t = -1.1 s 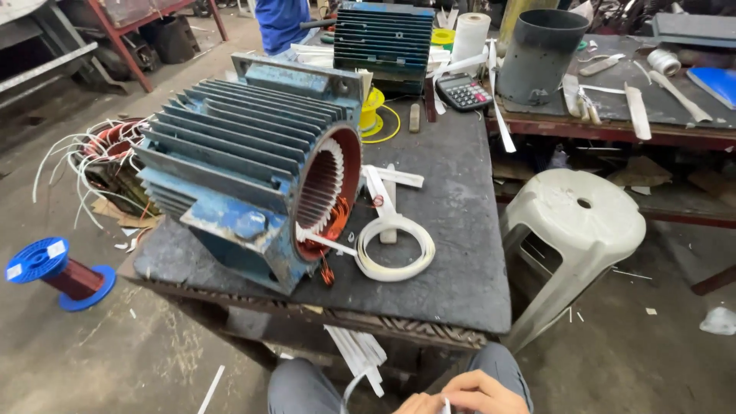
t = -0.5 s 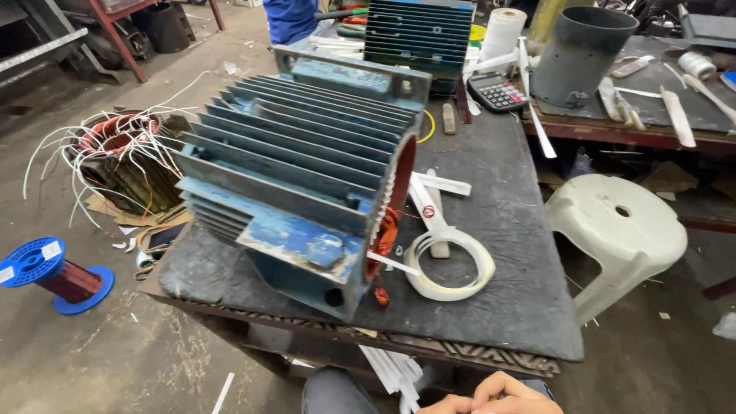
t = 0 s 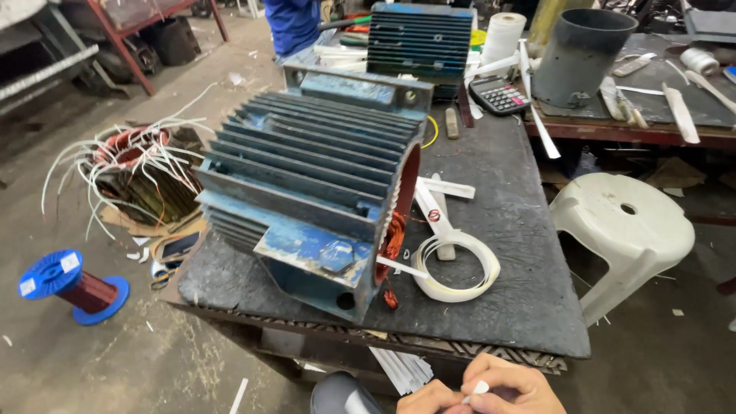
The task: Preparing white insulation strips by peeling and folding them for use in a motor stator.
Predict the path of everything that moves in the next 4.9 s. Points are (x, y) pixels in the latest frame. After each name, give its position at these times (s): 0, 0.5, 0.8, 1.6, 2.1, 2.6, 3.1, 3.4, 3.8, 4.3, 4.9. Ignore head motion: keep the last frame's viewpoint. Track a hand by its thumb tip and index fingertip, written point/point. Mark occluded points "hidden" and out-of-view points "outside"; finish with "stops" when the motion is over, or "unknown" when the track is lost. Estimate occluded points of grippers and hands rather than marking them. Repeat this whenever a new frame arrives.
long white insulation strip: (358, 404) (393, 406) outside outside outside outside outside outside outside outside outside
left hand: (472, 396)/(474, 407) (512, 398)/(505, 369) (531, 384)/(536, 389) outside outside outside outside outside outside outside (523, 405)/outside
right hand: (470, 400)/(469, 400) (507, 373)/(504, 377) (531, 364)/(524, 364) (522, 396)/(516, 394) (405, 361)/(405, 355) (416, 323)/(427, 311) (417, 330)/(427, 345) outside outside (536, 399)/(533, 394) outside/(554, 409)

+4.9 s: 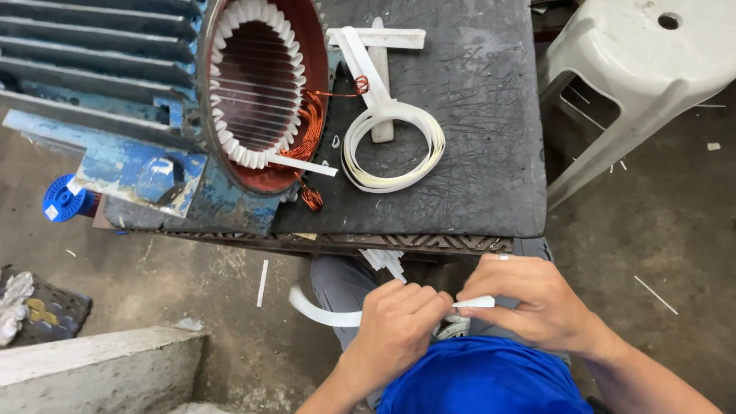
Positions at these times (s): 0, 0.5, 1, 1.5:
long white insulation strip: (354, 319) (387, 268) (451, 236) (406, 327)
left hand: (439, 298)/(439, 311) (452, 369)/(442, 343) (452, 285)/(459, 288) (466, 305)/(473, 288)
right hand: (461, 311)/(462, 305) (518, 256)/(517, 262) (484, 330)/(460, 302) (467, 305)/(466, 308)

